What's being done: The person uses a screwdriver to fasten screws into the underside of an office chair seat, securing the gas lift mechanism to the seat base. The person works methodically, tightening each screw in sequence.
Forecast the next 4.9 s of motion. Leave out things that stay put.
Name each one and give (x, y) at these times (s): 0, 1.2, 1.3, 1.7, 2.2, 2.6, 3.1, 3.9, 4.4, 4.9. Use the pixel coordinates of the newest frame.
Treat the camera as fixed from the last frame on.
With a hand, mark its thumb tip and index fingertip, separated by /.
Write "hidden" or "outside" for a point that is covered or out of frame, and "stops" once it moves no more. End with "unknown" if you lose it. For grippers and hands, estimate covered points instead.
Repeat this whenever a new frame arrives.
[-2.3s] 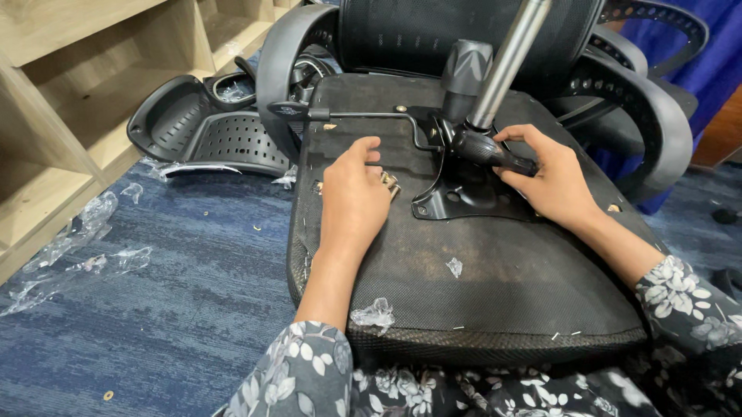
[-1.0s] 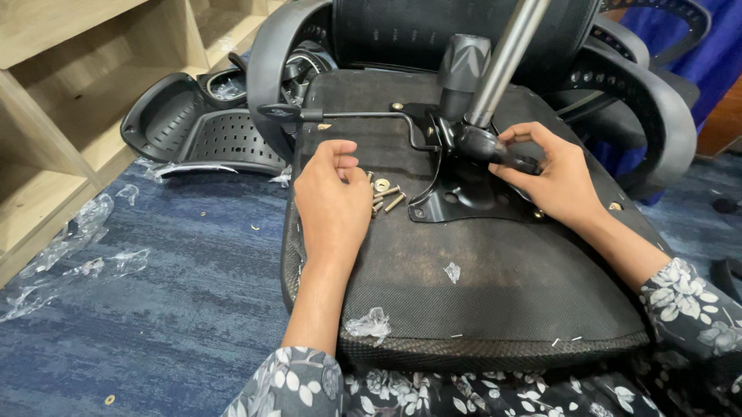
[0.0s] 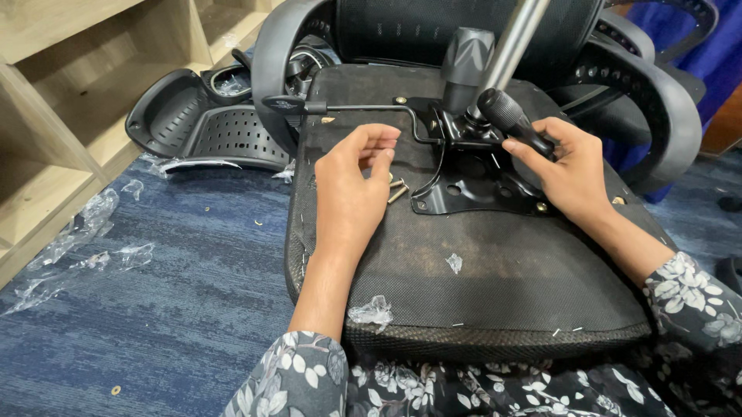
black-handled screwdriver: (536, 141) (536, 129) (548, 106) (492, 66) (477, 63) (480, 64) (481, 59) (473, 67) stops
left hand: (388, 152)/(394, 132) (420, 193)/(438, 154) (420, 192)/(437, 151) (439, 195)/(432, 141) (425, 164)/(433, 150) (426, 177)/(440, 161) (434, 195)/(443, 165) (437, 194)/(439, 173) unknown
right hand: (509, 145)/(522, 143) (514, 137)/(531, 123) (524, 112)/(535, 100) (509, 49)/(476, 43) (497, 48)/(469, 38) (490, 46)/(472, 34) (485, 49)/(476, 35) (480, 89)/(468, 32) (480, 88)/(469, 32) (477, 95)/(465, 37)

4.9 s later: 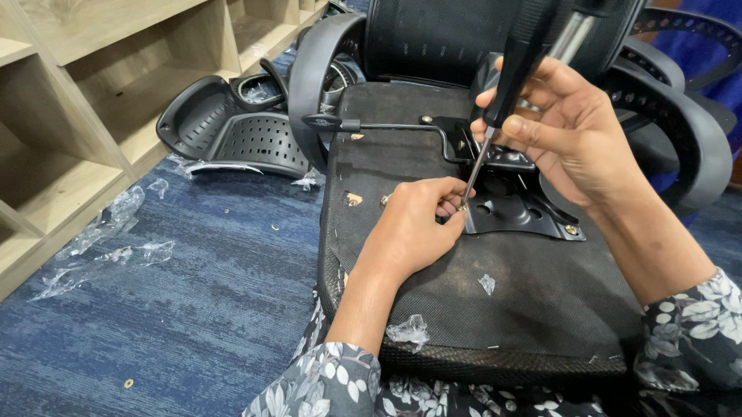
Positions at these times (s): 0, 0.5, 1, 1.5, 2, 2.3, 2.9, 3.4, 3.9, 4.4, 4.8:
black-handled screwdriver: (506, 97) (509, 98) (521, 101) (543, 97) (513, 93) (509, 95) (506, 97) (523, 101) (513, 105) (499, 101) (513, 103)
left hand: (463, 211)/(469, 192) (462, 212)/(469, 193) (465, 198)/(468, 185) (470, 192)/(468, 189) (466, 190)/(466, 184) (467, 189)/(467, 181) (470, 200)/(468, 189) stops
right hand: (510, 120)/(502, 66) (510, 128)/(496, 88) (502, 134)/(510, 98) (529, 100)/(494, 72) (525, 100)/(491, 81) (517, 101)/(489, 79) (508, 115)/(494, 91) (525, 123)/(489, 94) (497, 128)/(494, 93) (500, 127)/(480, 103) (514, 117)/(492, 88)

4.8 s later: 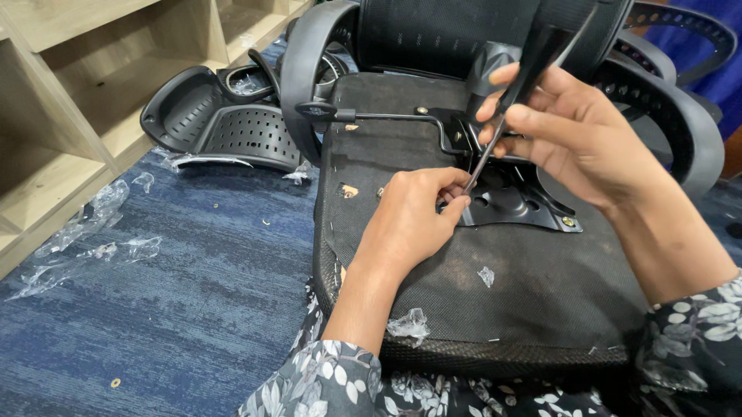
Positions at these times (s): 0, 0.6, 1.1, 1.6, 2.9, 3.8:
right hand: (516, 111)/(493, 81) (512, 112)/(498, 82) (522, 108)/(496, 89) (501, 114)/(499, 82) (508, 120)/(485, 95) (506, 114)/(508, 68)

